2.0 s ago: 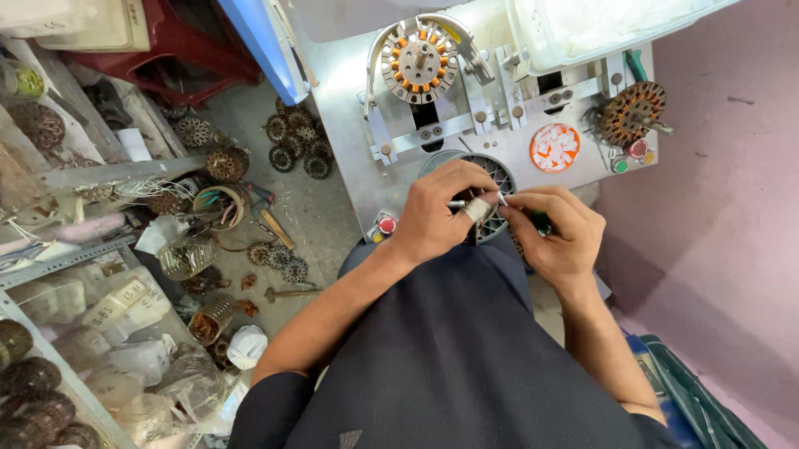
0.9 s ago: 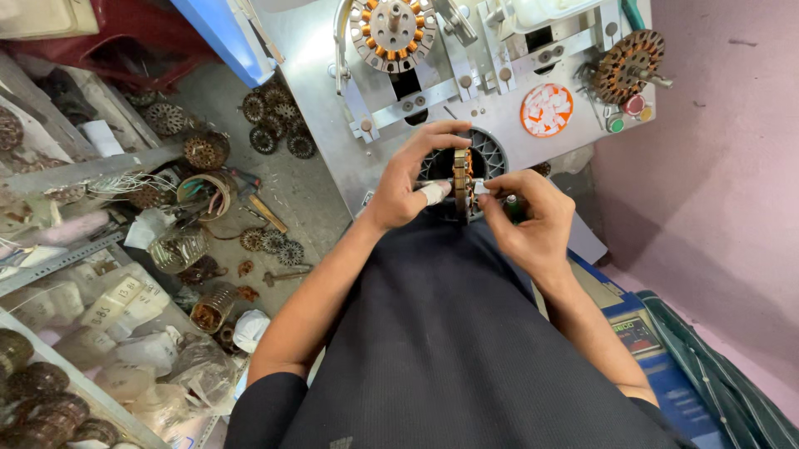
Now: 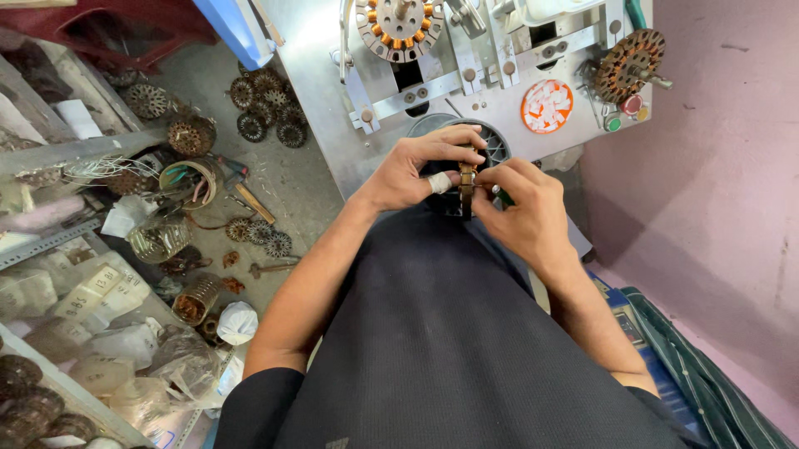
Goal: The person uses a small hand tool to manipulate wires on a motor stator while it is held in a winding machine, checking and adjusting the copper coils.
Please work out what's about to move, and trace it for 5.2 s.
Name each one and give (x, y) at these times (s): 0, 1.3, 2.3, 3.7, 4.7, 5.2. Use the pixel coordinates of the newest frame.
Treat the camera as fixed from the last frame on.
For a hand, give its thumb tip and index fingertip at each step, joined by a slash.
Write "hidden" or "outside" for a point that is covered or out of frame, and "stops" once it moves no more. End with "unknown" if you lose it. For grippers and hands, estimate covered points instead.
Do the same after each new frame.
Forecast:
copper-wound stator with white slot insulation: (467, 185) (470, 178) (473, 180) (475, 179) (480, 174) (488, 176)
green-handled screwdriver: (502, 196) (548, 161) (506, 203) (604, 163) (584, 112) (563, 173)
left hand: (454, 180)/(479, 158) (470, 224)/(486, 136) (461, 183)/(484, 152) (458, 174)/(482, 151) (464, 168)/(487, 139) (512, 173)/(515, 150)
right hand: (479, 188)/(481, 179) (536, 167)/(553, 134) (493, 190)/(524, 201) (574, 159)/(613, 147) (569, 108)/(577, 100) (534, 157)/(549, 151)

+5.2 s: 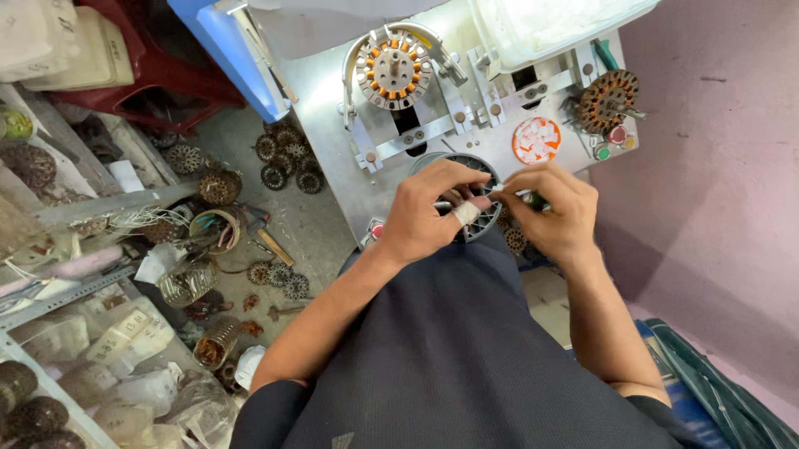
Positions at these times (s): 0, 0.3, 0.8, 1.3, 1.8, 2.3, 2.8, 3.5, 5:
copper-wound stator with white slot insulation: (459, 203) (452, 203) (448, 207) (451, 214) (450, 213) (451, 217) (454, 218) (453, 220) (458, 205)
green-handled screwdriver: (532, 200) (510, 217) (501, 217) (487, 235) (483, 237) (500, 209) (497, 203) (492, 199) (489, 220)
small white insulation piece: (497, 188) (467, 205) (469, 208) (459, 211) (459, 210) (461, 214) hidden hidden hidden
left hand: (480, 199)/(480, 179) (459, 207)/(458, 197) (439, 213)/(445, 179) (442, 218)/(457, 191) (442, 217)/(457, 190) (440, 214)/(457, 190) (441, 217)/(460, 186) (442, 217)/(462, 190) (449, 209)/(463, 175)
right hand: (505, 187)/(517, 181) (474, 206)/(477, 197) (478, 211)/(480, 203) (464, 216)/(467, 209) (462, 216)/(463, 210) (469, 219)/(468, 207) (468, 215)/(472, 205) (469, 221)/(477, 210) (477, 210)/(497, 221)

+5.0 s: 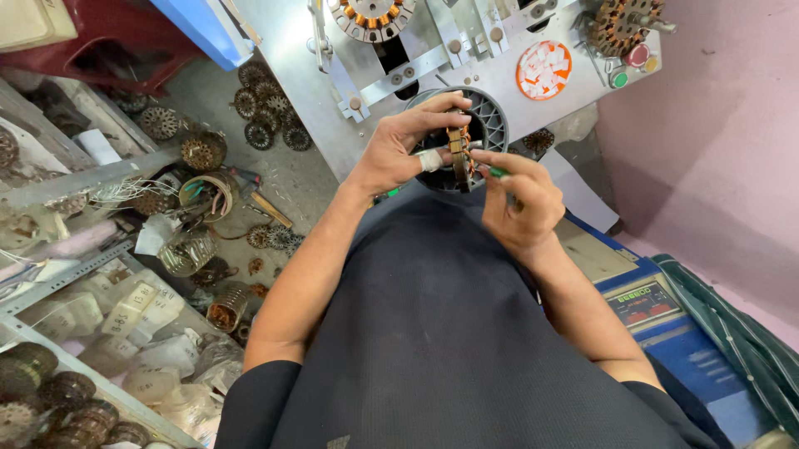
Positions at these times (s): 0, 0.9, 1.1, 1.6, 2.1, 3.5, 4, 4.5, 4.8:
green-handled screwdriver: (497, 172) (497, 129) (495, 162) (562, 85) (562, 88) (499, 179) (487, 184) (509, 150) (499, 136)
small white insulation piece: hidden hidden hidden hidden (548, 77) (461, 163) (457, 160) (459, 163) hidden
left hand: (449, 161)/(464, 120) (440, 160)/(457, 129) (440, 159)/(456, 127) (435, 160)/(458, 120) (435, 156)/(456, 118) (431, 171)/(448, 125) (438, 166)/(454, 137) stops
right hand: (482, 162)/(506, 174) (477, 141)/(493, 113) (485, 153)/(508, 139) (549, 87)/(554, 79) (551, 81)/(557, 77) (469, 165)/(472, 156) (462, 167)/(461, 161) (467, 167)/(463, 154) (467, 164)/(468, 153)

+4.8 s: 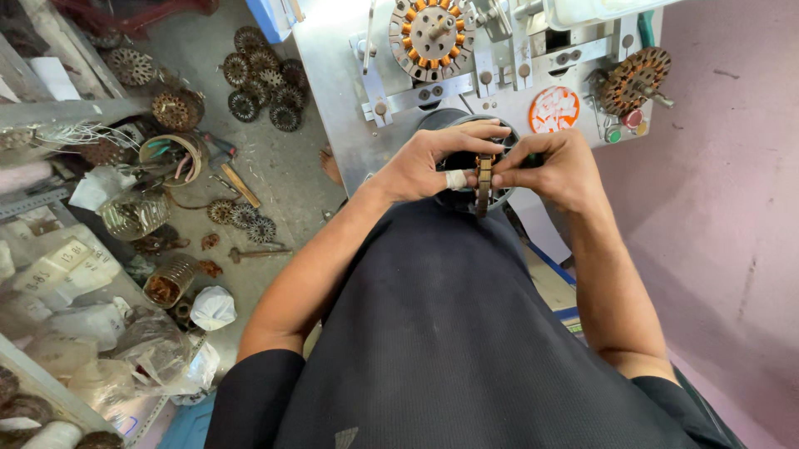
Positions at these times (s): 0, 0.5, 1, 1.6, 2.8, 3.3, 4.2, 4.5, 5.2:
copper-wound stator with white slot insulation: (484, 182) (488, 182) (485, 187) (471, 172) (471, 172) (471, 172) (469, 163) (492, 166) (467, 161)
green-handled screwdriver: (531, 162) (535, 161) (528, 183) (584, 106) stops
left hand: (476, 183)/(497, 151) (474, 189)/(500, 149) (469, 189)/(496, 155) outside (425, 76)/(426, 17) (438, 131)/(446, 64) (510, 196)/(518, 185) (533, 187)/(537, 145) (441, 147)/(443, 139)
right hand: (499, 182)/(502, 171) (497, 184)/(503, 169) (492, 186)/(498, 174) (597, 117)/(603, 89) (473, 19)/outside (482, 133)/(477, 97) (537, 192)/(536, 194) (565, 88)/(579, 48) (502, 126)/(509, 125)

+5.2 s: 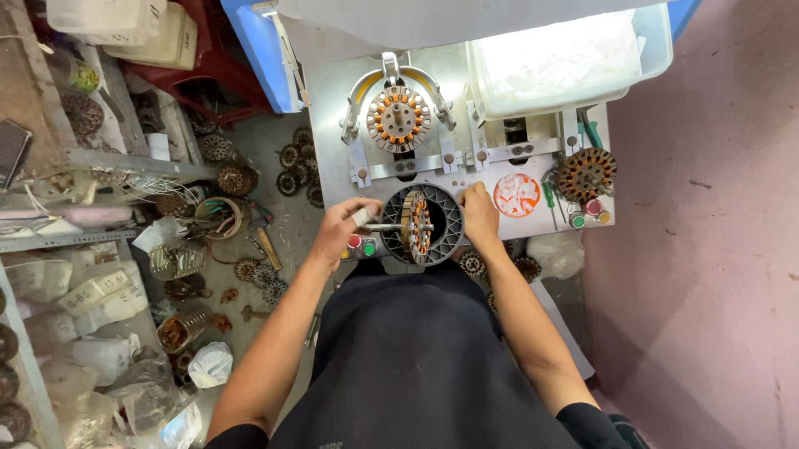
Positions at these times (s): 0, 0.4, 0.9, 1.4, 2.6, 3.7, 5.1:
copper-wound stator with silver face: (398, 118) (398, 118) (398, 118) (398, 118) (398, 118) (404, 122) (533, 168)
thin metal hex key: hidden (451, 177) (415, 156) (418, 162) (425, 158) hidden hidden
left hand: (368, 204)/(375, 200) (370, 171)/(366, 161) (397, 140)/(396, 132) (393, 144)/(390, 135) (388, 159)/(391, 150) (389, 125)/(381, 113) (541, 201)/(548, 165)
right hand: (453, 204)/(461, 205) (456, 188)/(457, 186) (423, 171)/(421, 167) (422, 164)/(418, 175) (438, 170)/(443, 172) (412, 133)/(411, 136) (509, 180)/(562, 158)

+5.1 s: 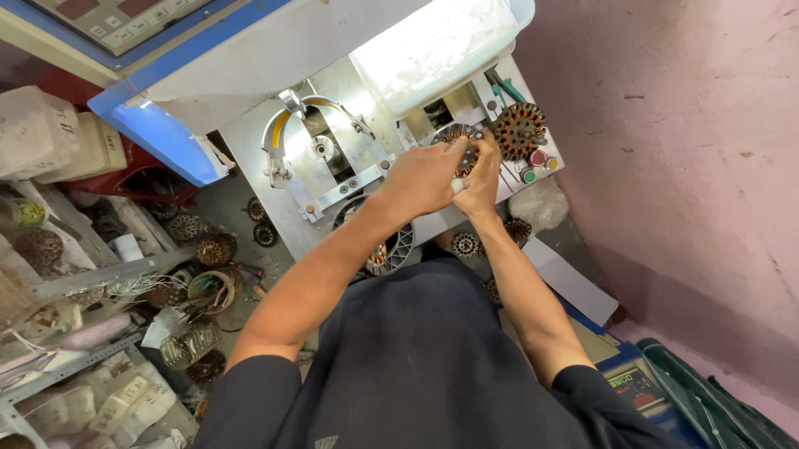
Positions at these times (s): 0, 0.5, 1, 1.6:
copper-wound stator with silver face: (459, 151) (450, 127) (442, 133) (443, 128)
left hand: (461, 186)/(455, 151) (353, 225)/(337, 201) (275, 289)/(261, 276) (172, 358)/(167, 350)
right hand: (437, 173)/(473, 137) (435, 163)/(463, 102) (431, 173)/(468, 116) (436, 150)/(461, 121)

